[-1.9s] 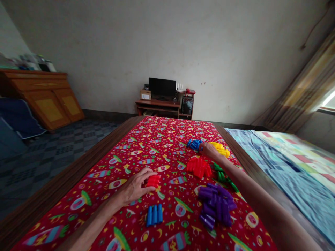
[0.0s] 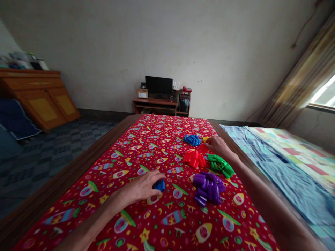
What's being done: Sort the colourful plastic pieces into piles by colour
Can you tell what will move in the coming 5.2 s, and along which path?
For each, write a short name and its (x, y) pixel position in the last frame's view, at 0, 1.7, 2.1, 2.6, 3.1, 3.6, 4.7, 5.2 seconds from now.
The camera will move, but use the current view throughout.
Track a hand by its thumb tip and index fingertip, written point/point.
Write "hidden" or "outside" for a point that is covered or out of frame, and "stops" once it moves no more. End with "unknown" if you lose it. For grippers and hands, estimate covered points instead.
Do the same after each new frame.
left hand: (159, 191)/(165, 180) (165, 172)/(168, 172) (165, 174)/(168, 174) (162, 173)/(167, 171) (157, 173)/(162, 172) (142, 176)/(148, 174) stops

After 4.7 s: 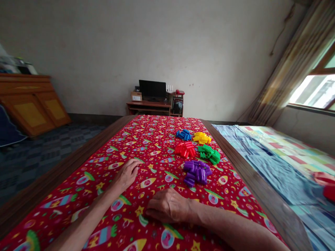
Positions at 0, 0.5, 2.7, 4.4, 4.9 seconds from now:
heap of colourful plastic pieces: (197, 155) (197, 155) (177, 147) (143, 147) (139, 150)
left hand: (136, 167)/(142, 165) (136, 167)/(142, 165) (195, 167)/(194, 164) (147, 149)/(149, 147) (162, 159)/(165, 153)
right hand: (146, 217)/(153, 214) (147, 217)/(152, 213) (176, 121)/(169, 129) unknown

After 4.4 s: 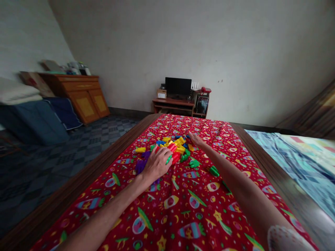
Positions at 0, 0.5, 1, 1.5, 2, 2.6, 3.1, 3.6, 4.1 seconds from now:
heap of colourful plastic pieces: (167, 153) (163, 155) (167, 157) (164, 160) (157, 168) (155, 172) (154, 170) (157, 177) (165, 174)
left hand: (173, 158)/(174, 155) (188, 173)/(192, 164) (173, 160)/(174, 154) (151, 148)/(153, 142) (143, 144)/(148, 142) (155, 154)/(161, 147) (143, 197)/(142, 167) (157, 168)/(159, 151) (158, 170)/(160, 159)

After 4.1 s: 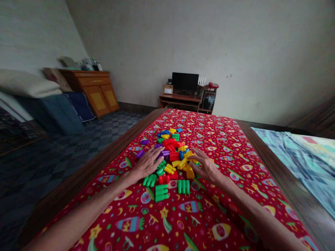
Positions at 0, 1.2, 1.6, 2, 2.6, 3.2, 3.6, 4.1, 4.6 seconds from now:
heap of colourful plastic pieces: (169, 160) (181, 148) (189, 149) (184, 152) (188, 155) (195, 155) (194, 155) (194, 160) (196, 164)
left hand: (163, 157)/(165, 148) (170, 129)/(171, 129) (185, 139)/(190, 135) (162, 169)/(160, 149) (185, 121)/(186, 121) (203, 148)/(203, 155) (186, 164)/(192, 152) (181, 142)/(183, 138) (192, 141)/(196, 140)
right hand: (190, 163)/(186, 159) (202, 136)/(198, 135) (216, 133)/(205, 135) (197, 150)/(194, 144) (220, 141)/(211, 141) (211, 143)/(203, 142) (207, 143)/(197, 140) (209, 143)/(199, 142) (215, 140)/(208, 141)

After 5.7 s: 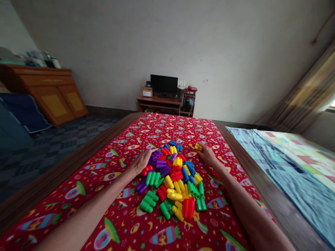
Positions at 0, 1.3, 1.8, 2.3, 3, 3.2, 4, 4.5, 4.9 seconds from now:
yellow plastic piece: (198, 147) (221, 145) stops
yellow plastic piece: (173, 150) (179, 152) (216, 143) (218, 145) stops
blue plastic piece: hidden hidden (179, 148) (179, 148) (197, 142) stops
blue plastic piece: (173, 144) (173, 144) (173, 144) (173, 144) (173, 144) (173, 144) (194, 140) (197, 142) (197, 142)
right hand: (198, 151)/(196, 146) (178, 155)/(172, 152) (219, 144)/(217, 148) (221, 143)/(219, 142) (194, 147)/(193, 147) (195, 145)/(192, 142) (193, 142)/(192, 142) (173, 145)/(167, 141) (174, 151)/(169, 148)

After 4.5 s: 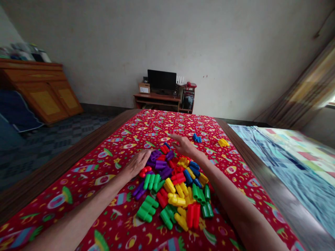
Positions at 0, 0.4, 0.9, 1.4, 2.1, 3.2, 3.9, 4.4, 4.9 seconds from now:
blue plastic piece: (167, 146) (171, 148) (179, 140) (196, 137) hidden hidden hidden hidden hidden
blue plastic piece: (195, 165) (195, 165) (195, 165) (195, 165) (192, 162) (205, 140) (203, 145) (203, 145) hidden
blue plastic piece: hidden hidden (194, 172) (194, 172) (194, 172) (194, 172) (194, 172) (191, 170) (202, 145)
yellow plastic piece: hidden hidden hidden hidden hidden (185, 161) (185, 161) (184, 159) (195, 145)
right hand: (173, 143)/(166, 139) (175, 150)/(169, 146) (181, 141)/(181, 142) (198, 135)/(197, 135) (195, 162)/(192, 164) (204, 143)/(205, 140) (187, 174)/(188, 171) (190, 180)/(183, 171) (201, 143)/(199, 141)

